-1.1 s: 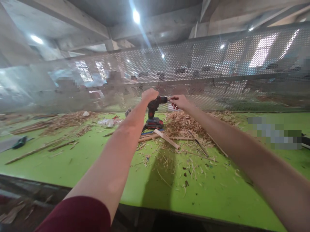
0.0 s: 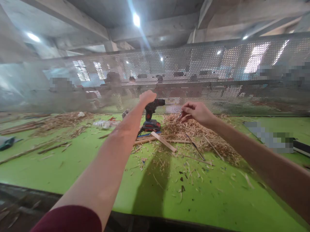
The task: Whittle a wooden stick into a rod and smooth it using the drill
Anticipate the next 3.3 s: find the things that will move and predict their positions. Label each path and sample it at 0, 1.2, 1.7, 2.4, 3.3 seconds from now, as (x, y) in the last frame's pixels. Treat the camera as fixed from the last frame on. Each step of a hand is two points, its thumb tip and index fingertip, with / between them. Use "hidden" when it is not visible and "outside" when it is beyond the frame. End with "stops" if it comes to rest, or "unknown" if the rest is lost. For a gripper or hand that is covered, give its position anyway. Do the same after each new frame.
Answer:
metal drill bit: (182, 114) (208, 155) (201, 145) (170, 110) (167, 105)
left hand: (155, 95)/(152, 96) (156, 94)/(151, 96) (154, 94)/(149, 96) (150, 98)/(151, 100) (163, 95)/(157, 102)
right hand: (179, 108)/(182, 112) (203, 145)/(207, 140) (196, 134)/(198, 130) (170, 106)/(173, 106) (167, 105)/(169, 107)

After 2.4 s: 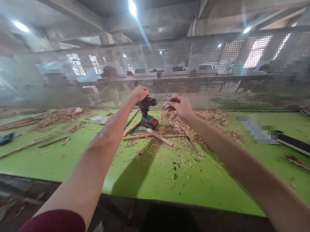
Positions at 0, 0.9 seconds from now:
left hand: (147, 93)/(148, 96) (159, 90)/(154, 98)

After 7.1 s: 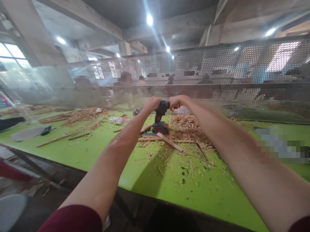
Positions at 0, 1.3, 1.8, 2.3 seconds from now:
left hand: (157, 103)/(158, 103) (168, 95)/(163, 99) stops

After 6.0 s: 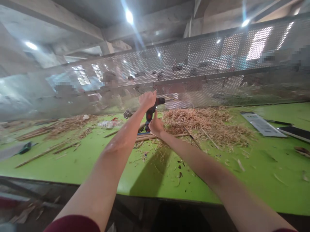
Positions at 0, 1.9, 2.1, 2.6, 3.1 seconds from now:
black and red cordless drill: (151, 112) hidden (190, 103) (233, 130) (252, 139)
metal drill bit: (170, 101) hidden (214, 86) (280, 124) outside
pale whittled wooden stick: hidden (133, 115) (129, 118) (154, 141) (164, 151)
left hand: (156, 91)/(152, 99) (121, 117)/(120, 118) (118, 129)/(117, 127) (139, 138)/(139, 137) (158, 149)/(160, 143)

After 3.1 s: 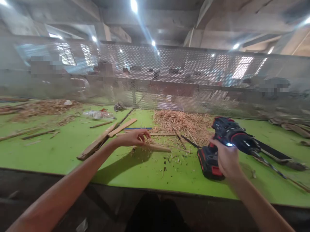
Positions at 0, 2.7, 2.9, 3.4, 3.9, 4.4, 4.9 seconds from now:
black and red cordless drill: (225, 143) (217, 145) (217, 144) (220, 144) (222, 144) (225, 144) (229, 143)
metal drill bit: (275, 170) (177, 142) (179, 139) hidden hidden hidden hidden
pale whittled wooden stick: (153, 147) (159, 142) (161, 139) (169, 127) (183, 125) (172, 123) (173, 125)
left hand: (147, 145)/(150, 139) (174, 147)/(168, 145) (179, 144)/(171, 142) (194, 133)/(187, 131) (179, 132)/(194, 129) (160, 140)/(163, 141) (160, 138)/(162, 141)
right hand: (210, 136)/(213, 137) (197, 143)/(198, 132) (201, 142)/(210, 131) unknown

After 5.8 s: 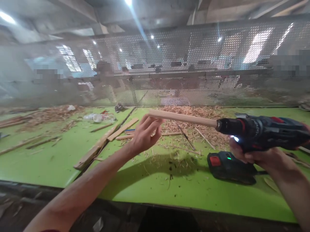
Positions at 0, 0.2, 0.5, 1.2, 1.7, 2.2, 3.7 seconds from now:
left hand: (159, 125)/(167, 123) (157, 126)/(168, 121) (157, 126)/(169, 118) (161, 127)/(174, 120) (161, 129)/(175, 122) (161, 128)/(175, 121) (172, 86)/(178, 103)
right hand: (241, 154)/(235, 150) (241, 153)/(237, 148) (240, 152)/(237, 148) (237, 147)/(234, 146) (237, 147)/(236, 143) (237, 148)/(240, 147) (240, 150)/(232, 145)

